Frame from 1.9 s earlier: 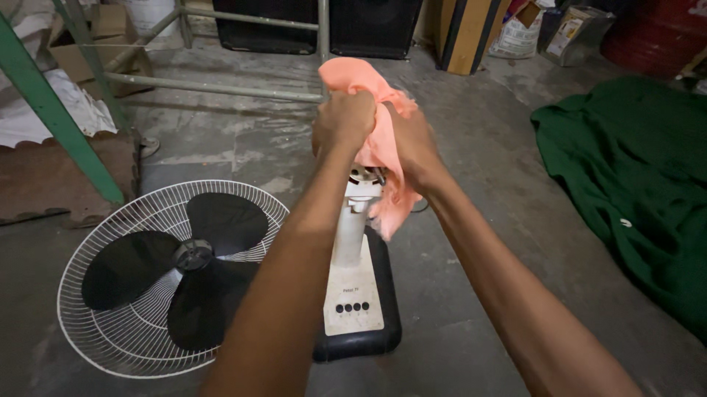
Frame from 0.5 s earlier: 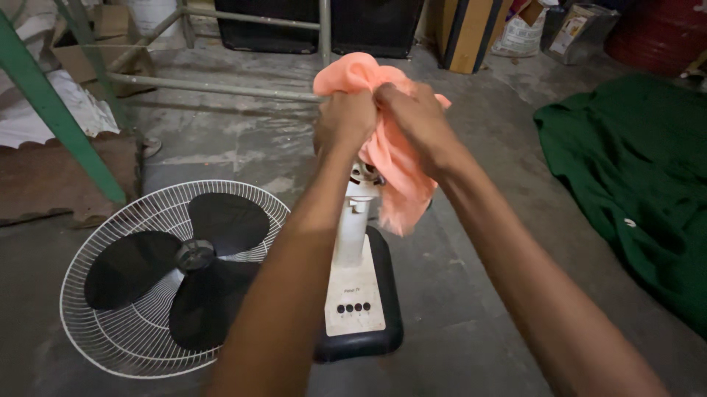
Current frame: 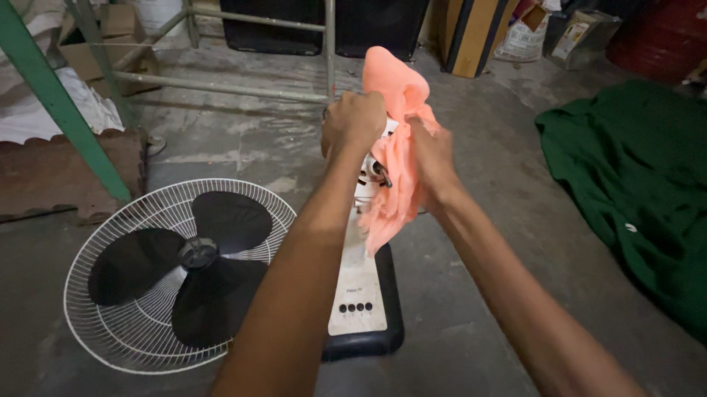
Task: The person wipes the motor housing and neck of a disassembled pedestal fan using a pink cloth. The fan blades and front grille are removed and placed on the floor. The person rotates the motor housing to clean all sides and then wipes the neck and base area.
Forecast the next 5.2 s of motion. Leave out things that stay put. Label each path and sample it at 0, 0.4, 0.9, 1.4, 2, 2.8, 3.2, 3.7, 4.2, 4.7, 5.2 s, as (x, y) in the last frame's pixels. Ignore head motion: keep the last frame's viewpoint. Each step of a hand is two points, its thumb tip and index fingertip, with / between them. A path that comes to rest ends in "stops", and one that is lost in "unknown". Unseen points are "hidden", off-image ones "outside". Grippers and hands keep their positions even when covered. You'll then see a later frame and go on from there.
pink cloth: (398, 143) (388, 132) (394, 151) (397, 150) (393, 135) (393, 128) (393, 142) (388, 137) (383, 137) (387, 141) (395, 148)
right hand: (409, 117)/(400, 118) (391, 103)/(390, 117) (411, 130)/(402, 135) (402, 130)/(401, 125) (393, 108)/(390, 120) (389, 116)/(390, 118) (410, 122)/(411, 141) (400, 109)/(397, 128) (395, 114)/(396, 119) (403, 117)/(404, 132) (411, 119)/(402, 141)

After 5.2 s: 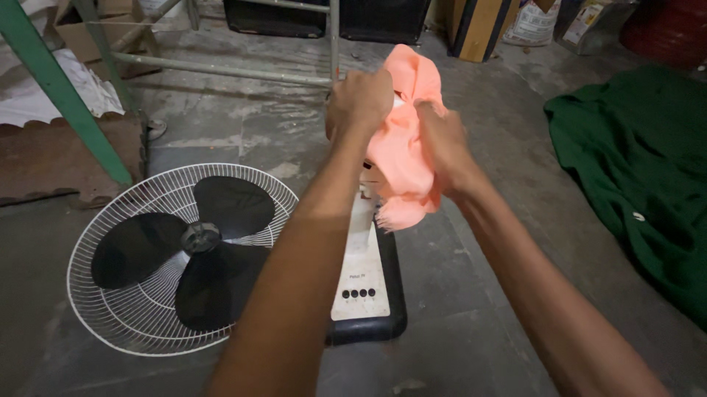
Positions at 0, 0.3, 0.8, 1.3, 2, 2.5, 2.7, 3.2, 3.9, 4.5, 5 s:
pink cloth: (403, 135) (389, 123) (400, 130) (397, 128) (394, 121) (389, 118) (392, 117) (391, 119) (390, 126) (396, 134) (398, 143)
left hand: (373, 77)/(367, 93) (375, 74)/(362, 85) (367, 76)/(358, 87) (369, 78)/(356, 86) (374, 77)/(369, 89) (376, 76)/(362, 77) (372, 85)/(368, 86) (377, 82)/(370, 81) (369, 80)/(365, 87) stops
right hand: (420, 103)/(410, 127) (405, 93)/(404, 96) (418, 99)/(422, 127) (409, 93)/(406, 120) (407, 91)/(408, 122) (395, 81)/(393, 83) (400, 89)/(397, 109) (398, 83)/(408, 95) (397, 90)/(409, 100) (405, 96)/(426, 111) (416, 112)/(405, 123)

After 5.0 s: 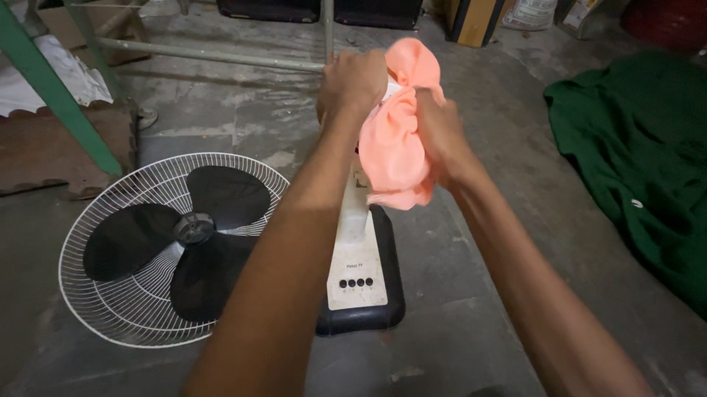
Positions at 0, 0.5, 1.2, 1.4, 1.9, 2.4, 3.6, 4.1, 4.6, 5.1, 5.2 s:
pink cloth: (399, 124) (393, 87) (391, 83) (386, 81) (370, 67) (343, 73) (343, 78) (349, 74) (362, 65) (346, 64) (350, 61)
white fan body with black base: (356, 193) (359, 191) (358, 179) (358, 175) (356, 164) (357, 164) (355, 175) (349, 174) (351, 176) (354, 171) (355, 171)
left hand: (367, 55)/(365, 66) (381, 50)/(397, 48) (374, 188)/(376, 157) (378, 182)/(373, 153) (385, 170)/(361, 151) (393, 173)/(374, 151) (373, 160)/(354, 150) (376, 163)/(357, 148) (374, 171)/(358, 153) stops
right hand: (418, 89)/(406, 102) (381, 88)/(400, 65) (368, 141)/(399, 69) (373, 138)/(386, 56) (402, 120)/(387, 56) (375, 86)/(365, 74) (373, 57)/(387, 49) (343, 94)/(385, 47) (367, 79)/(384, 45) (361, 63)/(371, 46) (367, 64)/(379, 36)

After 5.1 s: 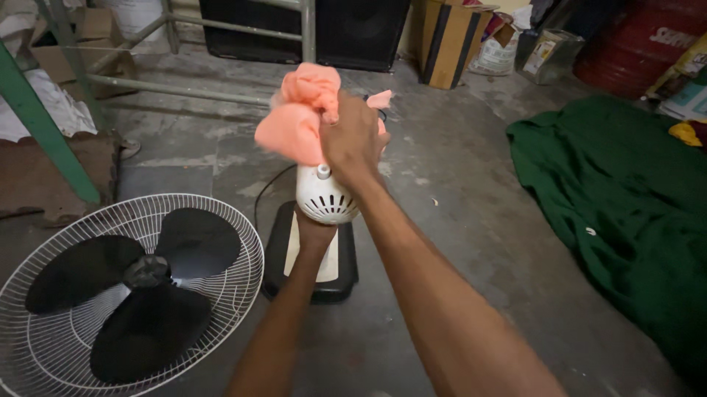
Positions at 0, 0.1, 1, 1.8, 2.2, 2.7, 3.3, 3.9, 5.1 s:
pink cloth: (307, 115) (310, 113) (308, 118) (303, 126) (308, 117) (312, 114) (304, 124) (306, 118) (365, 131)
left hand: (341, 207)/(328, 189) (342, 206)/(329, 189) (345, 203)/(335, 187) (341, 206)/(332, 188) (344, 211)/(332, 191) (336, 204)/(332, 186) (344, 210)/(329, 190) (304, 229)/(317, 212) (337, 124)/(336, 109)
right hand: (320, 114)/(330, 99) (324, 115)/(336, 92) (320, 123)/(339, 96) (313, 129)/(332, 113) (321, 118)/(337, 106) (324, 120)/(338, 105) (313, 132)/(335, 110) (320, 118)/(334, 113) (361, 152)/(362, 137)

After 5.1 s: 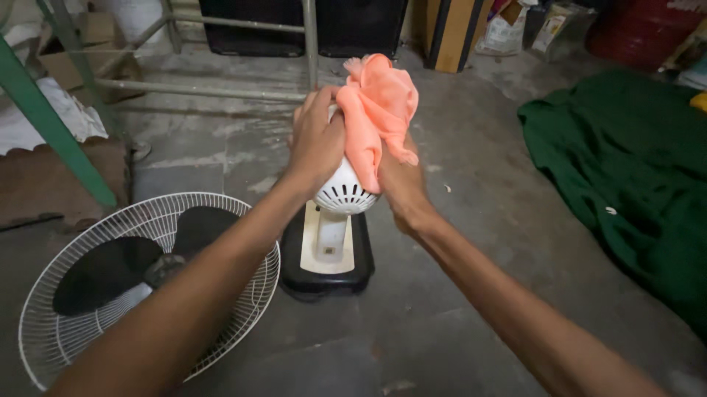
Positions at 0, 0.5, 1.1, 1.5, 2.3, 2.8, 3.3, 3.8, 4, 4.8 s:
pink cloth: (376, 110) (366, 108) (363, 105) (338, 101) (382, 105) (364, 93) (358, 81) (358, 93) (368, 82) (355, 91)
left hand: (346, 104)/(344, 90) (344, 104)/(347, 94) (332, 93)/(340, 86) (345, 109)/(348, 99) (338, 121)/(350, 97) (336, 84)/(334, 85) (326, 89)/(338, 96) (331, 94)/(334, 85) (329, 95)/(337, 105) (334, 98)/(337, 100)
right hand: (373, 132)/(372, 117) (369, 121)/(371, 103) (351, 110)/(351, 99) (313, 130)/(328, 97) (372, 121)/(366, 108) (364, 115)/(362, 100) (356, 106)/(355, 87) (352, 126)/(362, 102) (363, 108)/(357, 91) (355, 139)/(352, 106)

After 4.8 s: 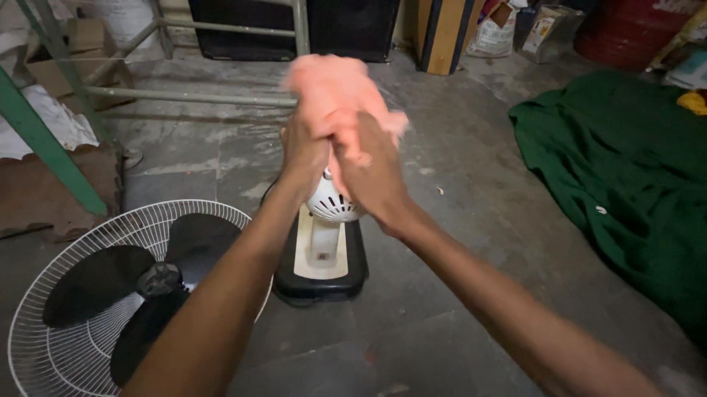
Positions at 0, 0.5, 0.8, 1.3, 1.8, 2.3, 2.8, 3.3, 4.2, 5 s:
pink cloth: (338, 101) (202, 95) (234, 54) (194, 96) (239, 89) (369, 117) (374, 107) (370, 132) (363, 116) (363, 133)
left hand: (319, 108)/(323, 110) (331, 120)/(336, 122) (304, 112)/(311, 115) (178, 136)/(179, 129) (214, 178)/(208, 150) (327, 113)/(305, 108) (316, 115)/(297, 101) (320, 101)/(305, 100) (314, 112)/(309, 106) (321, 117)/(315, 114)
right hand: (340, 148)/(335, 116) (276, 143)/(216, 78) (271, 121)/(222, 66) (227, 121)/(207, 112) (272, 133)/(248, 81) (347, 130)/(354, 119) (356, 127)/(362, 117) (354, 133)/(352, 135) (344, 135)/(344, 133) (346, 144)/(347, 145)

